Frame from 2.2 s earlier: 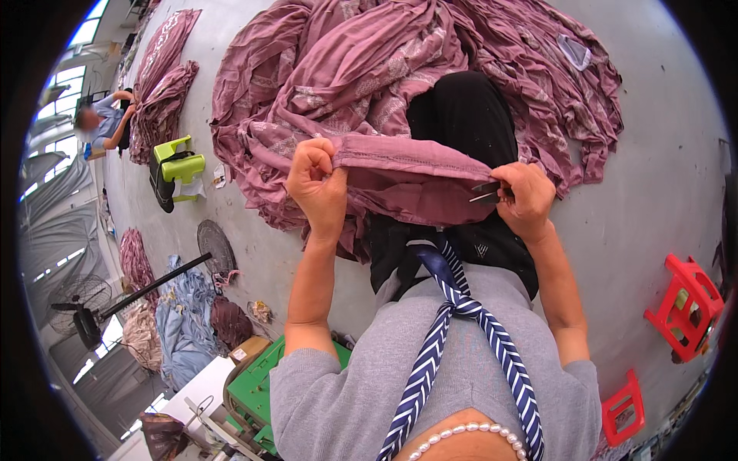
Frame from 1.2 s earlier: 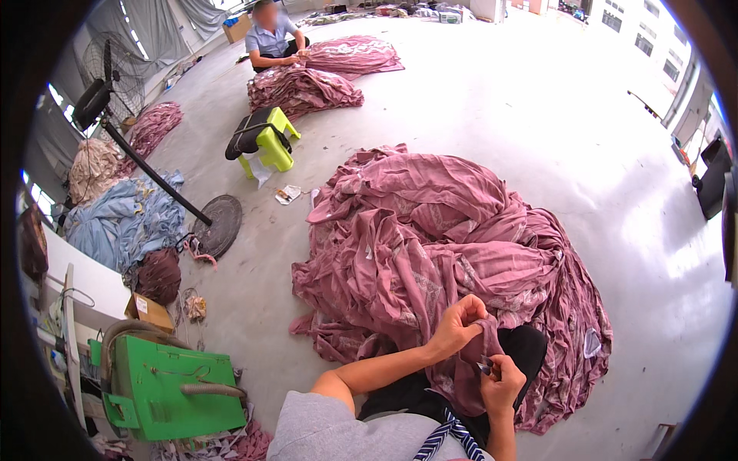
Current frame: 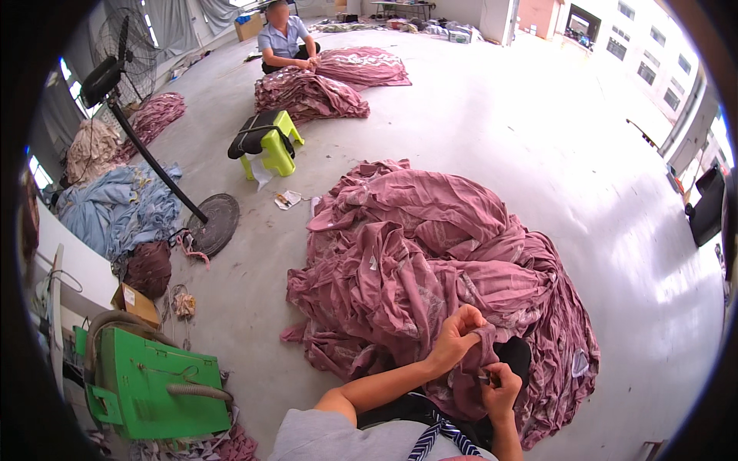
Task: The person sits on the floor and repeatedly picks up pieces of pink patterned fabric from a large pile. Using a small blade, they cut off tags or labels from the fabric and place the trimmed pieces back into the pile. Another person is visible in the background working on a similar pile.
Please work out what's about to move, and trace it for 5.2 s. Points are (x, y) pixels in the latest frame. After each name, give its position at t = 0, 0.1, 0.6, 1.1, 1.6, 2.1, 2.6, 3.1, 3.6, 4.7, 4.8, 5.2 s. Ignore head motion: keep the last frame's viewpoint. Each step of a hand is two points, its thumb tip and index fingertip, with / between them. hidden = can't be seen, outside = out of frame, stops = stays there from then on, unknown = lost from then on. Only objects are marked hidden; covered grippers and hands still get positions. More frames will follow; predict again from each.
small thread snips: (489, 377) (493, 377) (514, 375) (526, 373) (516, 386) (510, 385) (516, 380) stops
pink patterned garment: (467, 375) (472, 374) (492, 373) (501, 375) (482, 380) (471, 380) (476, 376) (474, 379) (477, 383) (465, 371) stops
left hand: (484, 331)/(477, 324) (486, 331)/(480, 324) (511, 335)/(507, 328) (514, 338)/(512, 331) (496, 343)/(492, 333) (480, 342)/(476, 332) (478, 334)/(476, 325) (483, 333)/(482, 324) (487, 336)/(485, 327) (457, 323)/(456, 315) stops
right hand: (484, 378)/(486, 372) (485, 376)/(488, 371) (502, 366)/(508, 369) (514, 364)/(517, 368) (504, 375)/(504, 378) (495, 375)/(497, 378) (504, 371)/(505, 373) (505, 360)/(503, 366) (510, 361)/(508, 368) stops

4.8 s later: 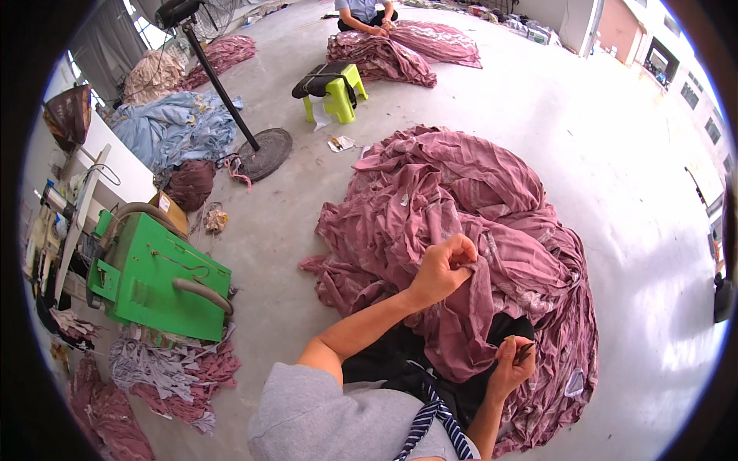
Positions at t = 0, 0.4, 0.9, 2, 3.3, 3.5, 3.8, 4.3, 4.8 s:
small thread snips: (522, 353) (517, 350) (512, 352) (474, 322) (534, 347) (519, 314) (510, 310) (518, 319) (518, 306)
pink patterned garment: (464, 323) (462, 321) (459, 318) (450, 308) (472, 301) (469, 283) (466, 282) (471, 288) (477, 295)
left hand: (468, 269)/(469, 257) (468, 265)/(469, 257) (465, 267)/(468, 258) (459, 261)/(459, 251) (461, 235)/(465, 225) (465, 223)/(477, 214) (460, 223)/(470, 215) (474, 232)/(482, 224) (486, 244)/(495, 233)
right hand: (511, 337)/(509, 343) (508, 334)/(505, 338) (505, 334)/(503, 338) (460, 316)/(480, 307) (514, 336)/(514, 343) (503, 313)/(502, 321) (496, 311)/(491, 318) (508, 306)/(512, 307) (519, 314)/(526, 306)

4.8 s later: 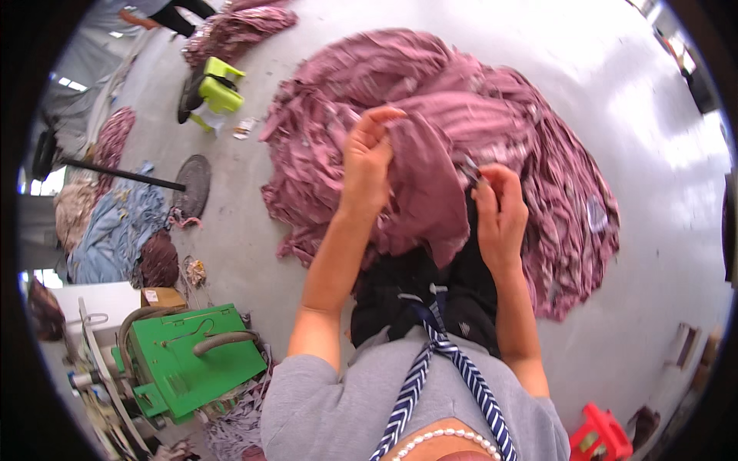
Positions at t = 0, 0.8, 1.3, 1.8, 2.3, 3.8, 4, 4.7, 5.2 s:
small thread snips: (474, 174) (468, 183) (477, 183) (509, 161) (463, 192) (448, 198) (477, 183) (526, 158) (547, 159)
pink patterned garment: (420, 188) (433, 202) (441, 212) (440, 209) (434, 211) (430, 214) (440, 209) (443, 195) (447, 190)
left hand: (395, 129)/(396, 112) (412, 146)/(409, 134) (433, 164)/(428, 154) (416, 159)/(413, 145) (430, 169)/(420, 157) (414, 164)/(411, 150) (408, 162)/(411, 149) (416, 138)/(421, 124) (398, 149)/(408, 132)
right hand: (480, 183)/(483, 169) (443, 189)/(466, 173) (451, 179)/(452, 177) (472, 173)/(462, 174) (447, 189)/(449, 182) (450, 207)/(463, 197) (478, 192)/(484, 185) (504, 170)/(502, 175) (530, 163)/(530, 172)

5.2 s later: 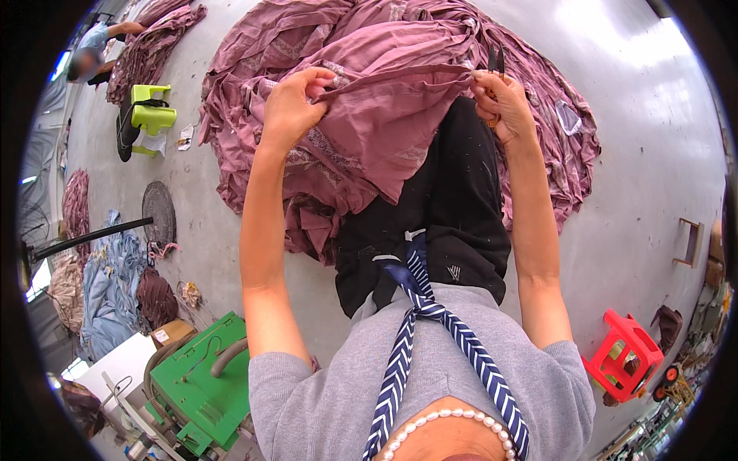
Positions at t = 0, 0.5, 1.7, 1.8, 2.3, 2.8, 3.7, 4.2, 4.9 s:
small thread snips: (496, 65) (497, 66) (461, 90) (442, 95) (418, 104) (453, 89) (409, 130) (407, 129) (408, 135)
pink patterned garment: (390, 127) (407, 135) (397, 128) (394, 126) (390, 145) (393, 137) (394, 148) (393, 148) (391, 154)
left hand: (324, 102)/(330, 80) (390, 119)/(388, 94) (350, 113)/(345, 121) (349, 118)/(346, 125) (372, 110)/(368, 123) (374, 112)/(382, 117) (371, 132)/(373, 137) (366, 132)/(371, 133) (362, 130)/(368, 127)
right hand: (477, 73)/(481, 83) (480, 75)/(481, 82) (472, 81)/(468, 86) (445, 100)/(453, 93) (403, 112)/(402, 95) (425, 93)/(426, 102) (413, 137)/(426, 129) (409, 138)/(421, 128) (407, 145)/(418, 125)

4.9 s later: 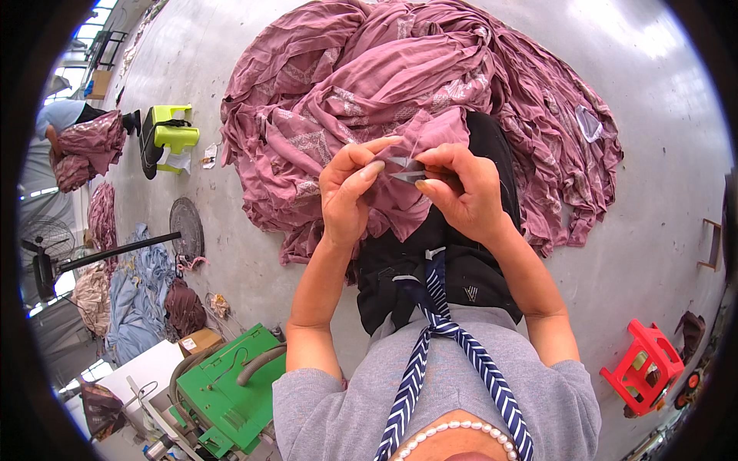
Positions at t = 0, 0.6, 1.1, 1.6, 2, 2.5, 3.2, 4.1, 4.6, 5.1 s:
small thread snips: (415, 171) (421, 170) (451, 156) (431, 151) (429, 181) (406, 185) (464, 248) (495, 241) (511, 237) (609, 253)
pink patterned garment: (399, 190) (399, 191) (398, 176) (396, 179) (392, 180) (395, 171) (426, 186) (420, 217) (272, 190) (326, 151)
left hand: (369, 168)/(375, 164) (366, 163)/(372, 160) (354, 161)/(360, 157) (357, 164)/(362, 161) (358, 153)/(364, 155) (372, 153)/(373, 157) (430, 245)/(430, 240) (344, 262)/(342, 254) (231, 205)/(218, 189) (225, 215)/(209, 210)
right hand: (414, 181)/(425, 159) (420, 189)/(434, 162) (444, 168)/(459, 150) (433, 159)/(443, 146) (429, 191)/(442, 174) (405, 202)/(423, 180) (463, 252)/(447, 225) (523, 240)/(526, 241) (502, 232)/(496, 219) (533, 208)/(545, 210)

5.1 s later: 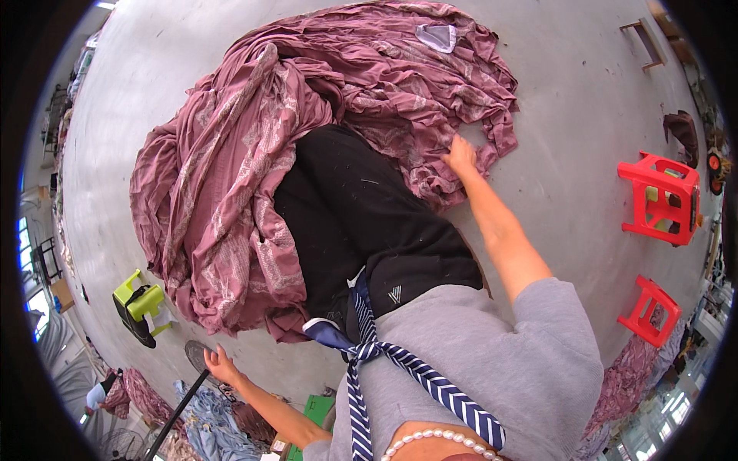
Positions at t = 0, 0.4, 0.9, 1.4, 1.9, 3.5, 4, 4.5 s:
small thread snips: (524, 156) (575, 120) (474, 269) hidden hidden hidden (352, 255) (328, 233)
pink patterned garment: (429, 133) (483, 108) (378, 254) (321, 224) (408, 175) (330, 221) (329, 237) (321, 257)
left hand: (215, 349)/(203, 353) (186, 306)/(179, 300) (297, 225)/(340, 191) (284, 323)/(292, 313) (429, 257)/(445, 232) (220, 305)/(210, 300) (323, 195)/(316, 180) (298, 226)/(300, 219)
right hand: (441, 150)/(453, 143) (563, 120)/(558, 120) (448, 328)/(439, 305) (383, 136)/(396, 142) (267, 137)/(261, 119) (360, 147)/(365, 136) (360, 245)/(347, 240) (328, 233)/(329, 215)

